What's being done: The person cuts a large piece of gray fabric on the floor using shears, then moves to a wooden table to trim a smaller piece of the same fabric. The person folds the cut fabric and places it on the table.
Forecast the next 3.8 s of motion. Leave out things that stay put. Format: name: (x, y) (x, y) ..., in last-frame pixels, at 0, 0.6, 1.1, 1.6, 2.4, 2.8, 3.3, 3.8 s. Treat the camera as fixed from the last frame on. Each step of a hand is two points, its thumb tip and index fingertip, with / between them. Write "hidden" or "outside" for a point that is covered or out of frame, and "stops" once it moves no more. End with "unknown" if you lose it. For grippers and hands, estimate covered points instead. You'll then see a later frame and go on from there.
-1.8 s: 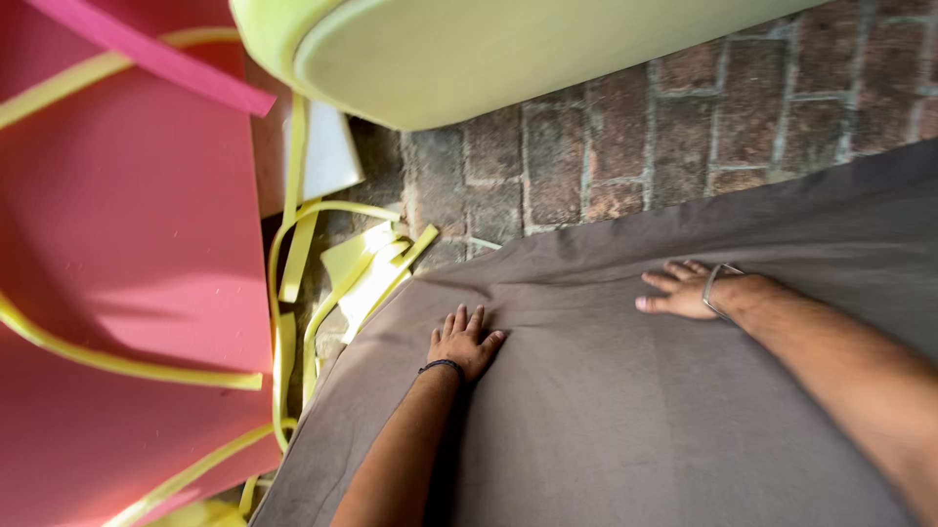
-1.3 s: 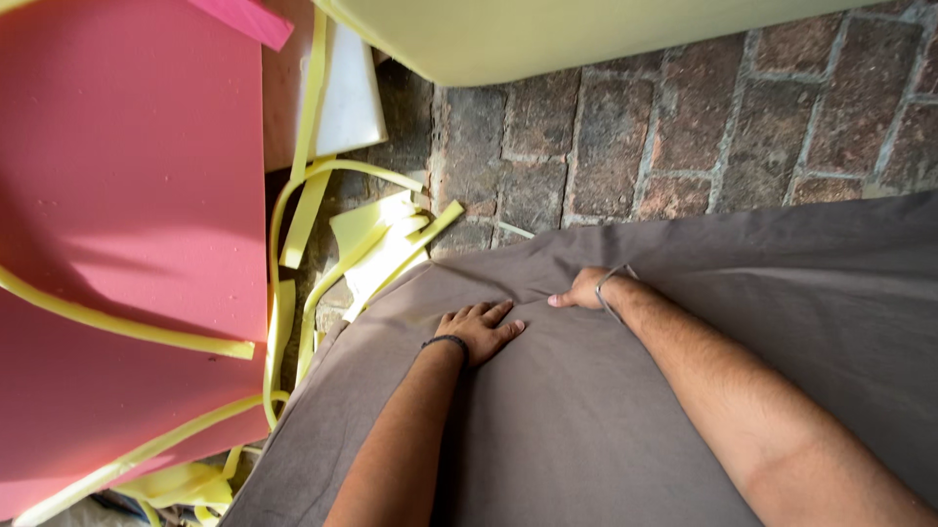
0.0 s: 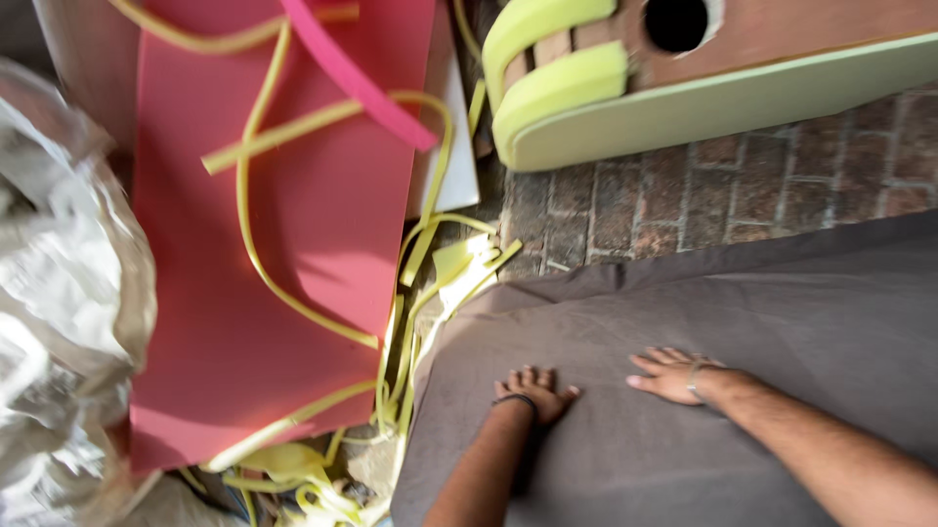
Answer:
gray fabric-covered wooden panel: (689, 403) (914, 359) (932, 319) outside outside stops
left hand: (578, 387)/(548, 364) (671, 426)/(646, 372) (708, 436)/(711, 354) (831, 496)/(830, 445) outside outside outside outside
right hand: (628, 382)/(632, 356) (773, 482)/(776, 462) outside outside outside outside outside outside

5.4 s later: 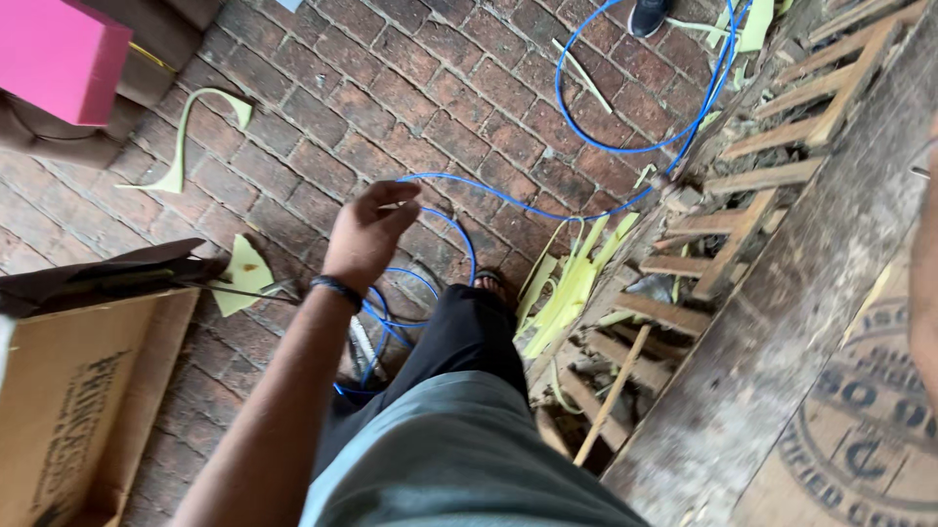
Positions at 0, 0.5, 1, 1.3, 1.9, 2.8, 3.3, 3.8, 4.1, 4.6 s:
gray fabric-covered wooden panel: (81, 403) (81, 403) (81, 403) (81, 403) outside outside outside outside outside outside
large brass-handled shears: hidden hidden hidden (422, 193) (182, 326) (165, 323) (147, 320) (145, 316) (129, 311) (110, 308)
left hand: (418, 206)/(418, 188) (378, 208)/(375, 200) (292, 282)/(297, 277) (222, 345)/(228, 337) (31, 328)/outside (56, 314)/(14, 297) (59, 317)/(19, 299) (32, 318)/(3, 300) (28, 314)/(61, 294) (88, 314)/(116, 309)

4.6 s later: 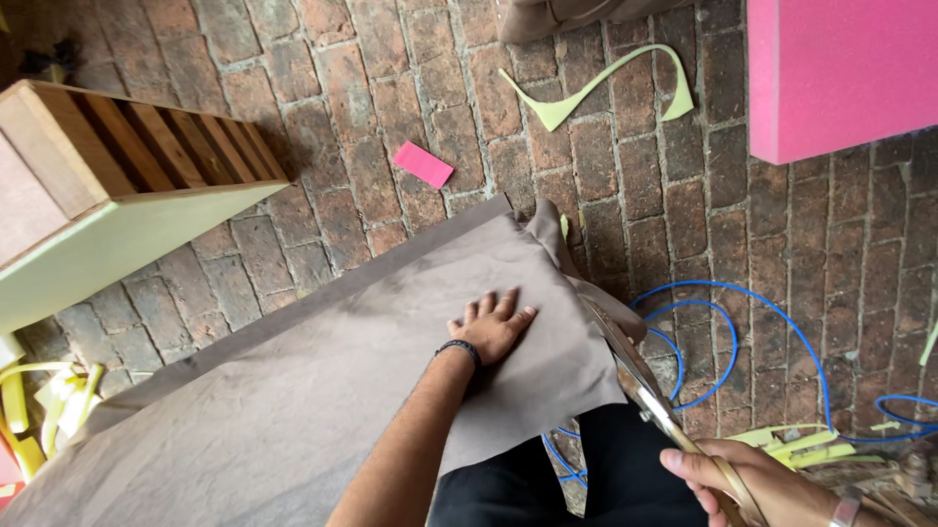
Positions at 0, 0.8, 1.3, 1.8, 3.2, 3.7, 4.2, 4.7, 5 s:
gray fabric-covered wooden panel: (293, 403) (310, 439) (295, 424) (307, 432) (327, 406) (330, 394) (356, 374) (355, 376) (354, 368)
large brass-handled shears: (654, 403) (652, 425) (661, 432) (643, 399) (606, 345) (640, 354) (569, 189) (552, 176) (552, 176)
left hand: (536, 314)/(518, 290) (588, 356)/(565, 315) (596, 356)/(573, 314) (579, 331)/(562, 301) (536, 275)/(530, 257) (528, 278)/(520, 261) (507, 236)/(495, 228) (504, 229)/(495, 233) (497, 215)/(490, 218)
right hand: (667, 449)/(700, 483) (666, 466)/(698, 502) (665, 479)/(709, 517) (637, 432)/(673, 467) (596, 359)/(606, 402) (653, 385)/(672, 405) (558, 211)/(578, 210) (496, 216)/(509, 221) (505, 203)/(516, 211)

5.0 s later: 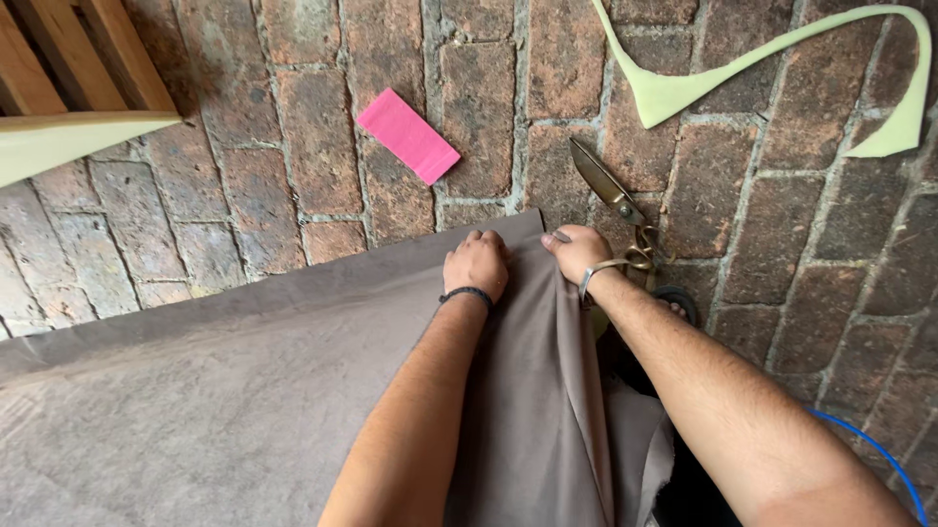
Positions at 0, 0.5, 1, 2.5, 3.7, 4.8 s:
gray fabric-covered wooden panel: (249, 425) (226, 430) (218, 434) (160, 523) (184, 520) (225, 480)
large brass-handled shears: (623, 206) (623, 206) (623, 206) outside outside outside
left hand: (514, 248)/(502, 246) (453, 475)/(452, 395) (542, 341)/(528, 298) outside/(556, 446) (578, 472)/(553, 401) (694, 425)/(654, 387)
right hand: (532, 231)/(547, 248) (535, 248)/(546, 267) (619, 321)/(623, 323) outside outside outside

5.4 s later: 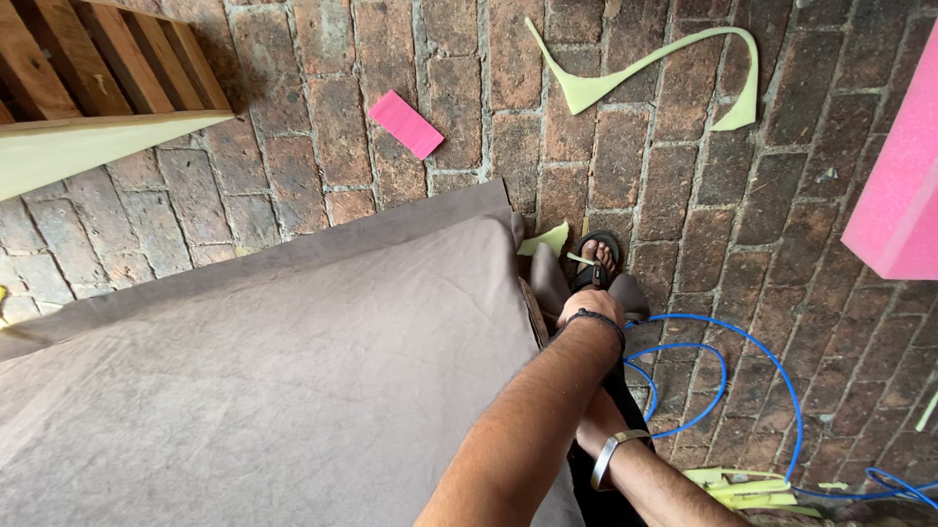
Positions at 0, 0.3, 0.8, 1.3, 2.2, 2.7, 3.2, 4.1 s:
large brass-handled shears: (539, 329) (540, 330) (529, 297) (526, 286) (517, 249) (512, 234) (514, 231) (513, 216)
small gray fabric strip: (586, 293) (588, 287) (621, 289) (627, 278) (674, 256) (699, 246) (733, 238) (699, 267)
left hand: (610, 340)/(605, 329) (616, 335)/(617, 326) (639, 336)/(642, 322) (656, 294)/(660, 289) (687, 302)/(690, 299) (705, 299)/(713, 297) (739, 297)/(744, 298) (799, 309)/(792, 288)
right hand: (546, 389)/(562, 367) (535, 369)/(553, 371) (523, 330)/(552, 361) (513, 306)/(537, 343) (503, 261)/(511, 285) (497, 247)/(507, 263) (492, 237)/(512, 258) (497, 232)/(516, 252)

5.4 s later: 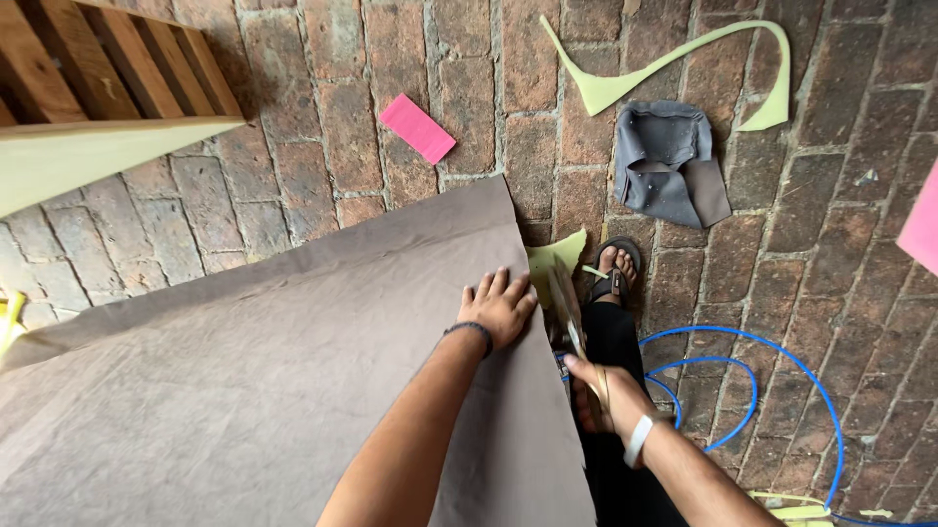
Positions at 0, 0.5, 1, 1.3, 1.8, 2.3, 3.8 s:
gray fabric-covered wooden panel: (278, 403) (252, 403) (262, 386) stops
large brass-handled shears: (572, 325) (564, 356) (573, 356) (571, 349) (568, 345) (573, 338) (557, 297)
left hand: (531, 302)/(524, 273) (539, 319)/(526, 287) (541, 316)/(533, 285) (540, 312)/(531, 283) (539, 311)/(529, 282) (541, 310)/(532, 280) (534, 286)/(527, 260)
right hand: (570, 358)/(573, 387) (547, 373)/(566, 422) (561, 379)/(569, 426) (552, 375)/(590, 421) (552, 363)/(572, 407) (557, 365)/(585, 406) (541, 313)/(561, 341)

